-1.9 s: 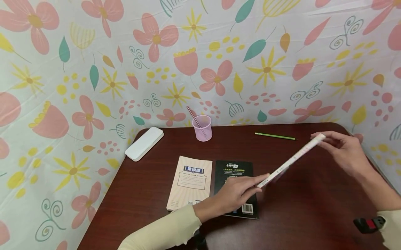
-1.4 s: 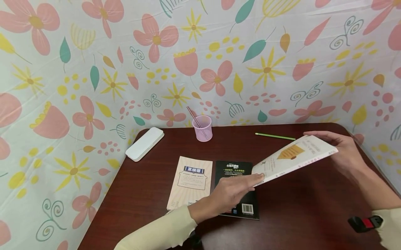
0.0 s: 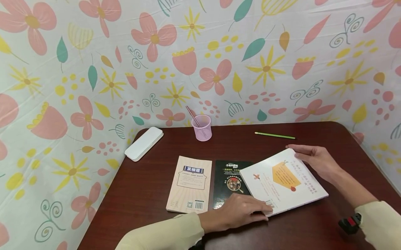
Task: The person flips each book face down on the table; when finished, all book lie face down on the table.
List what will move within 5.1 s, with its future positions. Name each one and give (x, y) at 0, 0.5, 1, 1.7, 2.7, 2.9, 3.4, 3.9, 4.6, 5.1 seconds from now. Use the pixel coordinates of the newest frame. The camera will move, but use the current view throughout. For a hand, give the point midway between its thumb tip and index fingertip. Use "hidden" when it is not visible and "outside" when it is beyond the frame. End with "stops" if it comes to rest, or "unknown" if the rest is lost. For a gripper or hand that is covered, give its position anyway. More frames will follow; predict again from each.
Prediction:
white illustrated book: (283, 182) (282, 183) (284, 186) (284, 186) (284, 186) (284, 186) (284, 187) (286, 189) (289, 191) (292, 191)
left hand: (277, 216) (279, 217) (282, 215) (286, 214) (256, 177) (257, 178) (258, 180) (260, 187) (268, 202) (273, 208)
right hand: (297, 150) (295, 151) (295, 152) (292, 152) (319, 182) (320, 184) (319, 183) (321, 182) (321, 174) (317, 170)

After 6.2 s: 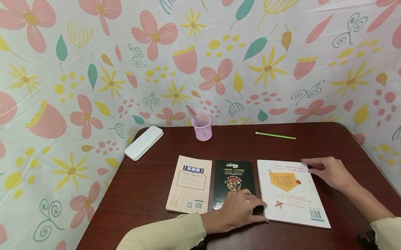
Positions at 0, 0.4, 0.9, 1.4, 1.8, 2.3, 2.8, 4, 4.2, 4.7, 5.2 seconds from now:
left hand: (274, 213) (275, 214) (272, 209) (237, 174) (213, 172) (205, 179) unknown
right hand: (311, 167) (311, 167) (307, 167) (289, 170) (284, 176) (284, 184) (283, 188) (279, 187) stops

